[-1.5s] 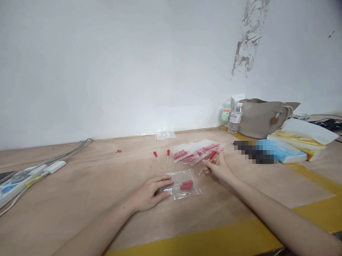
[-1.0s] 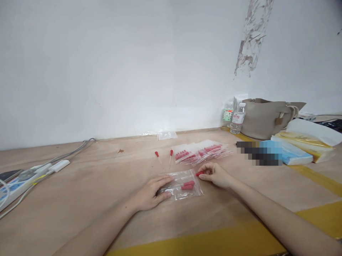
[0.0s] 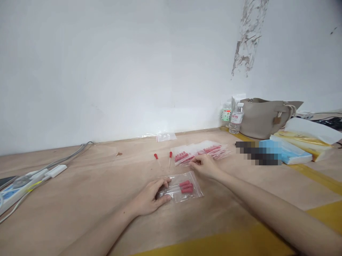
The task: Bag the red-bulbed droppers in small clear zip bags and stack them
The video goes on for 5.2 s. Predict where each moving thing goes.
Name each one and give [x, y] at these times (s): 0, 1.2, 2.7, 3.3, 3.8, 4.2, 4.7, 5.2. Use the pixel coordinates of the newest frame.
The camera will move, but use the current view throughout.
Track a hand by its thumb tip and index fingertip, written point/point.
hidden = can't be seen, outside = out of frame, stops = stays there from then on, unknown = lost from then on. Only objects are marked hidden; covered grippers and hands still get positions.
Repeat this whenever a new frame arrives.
red-bulbed dropper: [170, 159] [209, 164] [184, 180] [181, 179] [177, 178] [179, 178] [179, 178] hidden
red-bulbed dropper: [157, 159] [157, 159] [157, 159] [175, 154] [192, 148] [207, 162] [195, 175] [182, 182]
left hand: [170, 197]/[170, 190] [170, 197]/[174, 182] [171, 197]/[175, 181] [171, 198]/[177, 186] [170, 197]/[176, 182] [170, 197]/[175, 181] stops
right hand: [191, 163]/[191, 167] [210, 155]/[214, 155] [193, 176]/[192, 178] unknown

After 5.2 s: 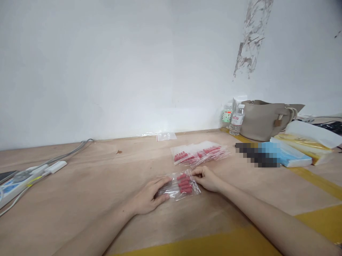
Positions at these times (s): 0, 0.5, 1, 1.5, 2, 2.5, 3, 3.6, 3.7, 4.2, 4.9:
clear zip bag of red droppers: [180, 185] [172, 187] [170, 186] [168, 188] [159, 173] [159, 159] [163, 162] [162, 161] [162, 161] [163, 161] [161, 165]
left hand: [168, 196]/[174, 179] [160, 197]/[166, 182] [170, 195]/[174, 177] [161, 193]/[171, 182] [164, 185]/[166, 172] [159, 172]/[165, 165] [156, 173]/[160, 174] [168, 169]/[170, 170] [168, 169]/[170, 170] [163, 169]/[164, 172] [160, 174]/[159, 160]
right hand: [189, 178]/[187, 181] [198, 173]/[198, 176] [181, 188]/[179, 189] [187, 182]/[186, 183] [183, 180]/[177, 180] [174, 164]/[174, 166] [176, 166]/[177, 169] [171, 168]/[172, 169] [171, 168]/[172, 169] [174, 166]/[174, 169] [176, 170]/[176, 162]

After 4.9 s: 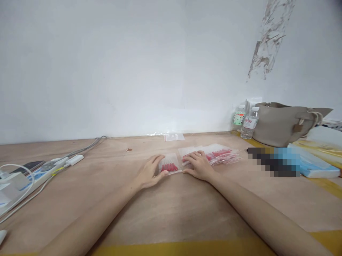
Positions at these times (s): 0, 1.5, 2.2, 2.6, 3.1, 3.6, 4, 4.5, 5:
clear zip bag of red droppers: [169, 164] [132, 167] stops
clear zip bag of red droppers: [190, 155] [173, 163] [172, 165] [173, 163] [173, 162] [171, 163] [171, 164] [166, 159] [141, 165]
clear zip bag of red droppers: hidden hidden [195, 155] [195, 155] [195, 155] [195, 155] [195, 155] [196, 156] [178, 160]
left hand: [168, 173]/[168, 160] [166, 171]/[167, 172] [168, 173]/[170, 174] [178, 171]/[181, 171] [179, 170]/[180, 172] [168, 172]/[170, 173] [164, 173]/[162, 174] [161, 163]/[167, 158] [136, 171]/[144, 168]
right hand: [184, 171]/[184, 162] [189, 172]/[187, 160] [183, 171]/[183, 174] [183, 170]/[184, 172] [184, 169]/[183, 171] [184, 168]/[184, 171] [185, 168]/[185, 171] [191, 167]/[190, 159] [179, 169]/[175, 165]

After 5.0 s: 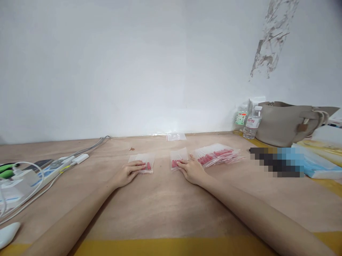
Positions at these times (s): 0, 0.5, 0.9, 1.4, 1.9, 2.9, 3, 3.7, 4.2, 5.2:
clear zip bag of red droppers: [179, 159] [176, 161] [177, 160] [176, 160] [176, 159] [178, 163] [177, 164] [151, 163] [146, 162] [146, 162]
clear zip bag of red droppers: hidden hidden hidden hidden hidden [202, 154] [202, 154] [198, 158] [178, 163] [179, 161]
left hand: [139, 170]/[146, 167] [169, 172]/[174, 168] [172, 171]/[175, 170] [182, 168]/[183, 169] [183, 168]/[182, 171] [173, 170]/[176, 161] [172, 170]/[177, 161] [147, 173]/[150, 162] [159, 177]/[163, 169] [179, 171]/[181, 170]
right hand: [180, 168]/[176, 164] [188, 168]/[186, 167] [190, 164]/[190, 168] [187, 166]/[188, 168] [187, 167]/[187, 169] [192, 166]/[192, 168] [193, 167]/[192, 168] [203, 165]/[194, 165] [182, 171]/[178, 165] [192, 166]/[192, 169]

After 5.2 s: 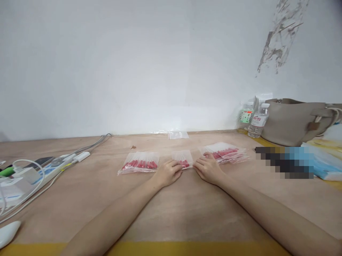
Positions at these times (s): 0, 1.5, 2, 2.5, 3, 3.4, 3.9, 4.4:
clear zip bag of red droppers: [182, 160] [181, 161] [181, 160] [155, 162] [148, 162] [148, 162] hidden hidden
clear zip bag of red droppers: hidden hidden hidden [190, 161] [184, 161] [182, 162] [153, 161] [132, 163]
clear zip bag of red droppers: hidden hidden hidden hidden hidden hidden [222, 153] [185, 157]
left hand: [182, 171]/[184, 170] [177, 167]/[177, 166] [175, 165]/[171, 167] [166, 161]/[162, 162] [184, 172]/[189, 167] [184, 170]/[189, 164] [150, 163]/[158, 160] [143, 173]/[149, 165]
right hand: [195, 166]/[196, 168] [194, 166]/[192, 168] [196, 164]/[195, 167] [205, 160]/[203, 162] [191, 169]/[188, 168] [190, 167]/[190, 170] [224, 157]/[220, 155] [183, 162]/[177, 161]

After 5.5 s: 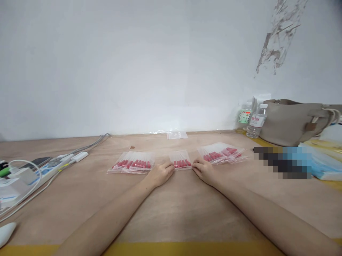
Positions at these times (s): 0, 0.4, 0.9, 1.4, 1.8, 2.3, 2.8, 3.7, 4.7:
clear zip bag of red droppers: [181, 161] [181, 160] [180, 160] [178, 159] [180, 161] [179, 163] [164, 153] [149, 161] [149, 161]
clear zip bag of red droppers: [211, 154] [211, 154] [211, 154] [211, 154] [211, 154] [211, 154] [208, 155] [180, 160] [181, 159]
left hand: [173, 169]/[175, 170] [173, 168]/[172, 171] [175, 168]/[174, 171] [174, 168]/[174, 169] [174, 169]/[172, 171] [175, 171]/[177, 163] [158, 160]/[166, 157] [177, 169]/[177, 171] [187, 167]/[189, 167]
right hand: [194, 166]/[191, 169] [194, 166]/[194, 167] [190, 168]/[190, 168] [177, 167]/[178, 168] [188, 165]/[190, 168] [191, 168]/[191, 171] [206, 166]/[204, 157] [194, 166]/[190, 163] [192, 166]/[193, 167]

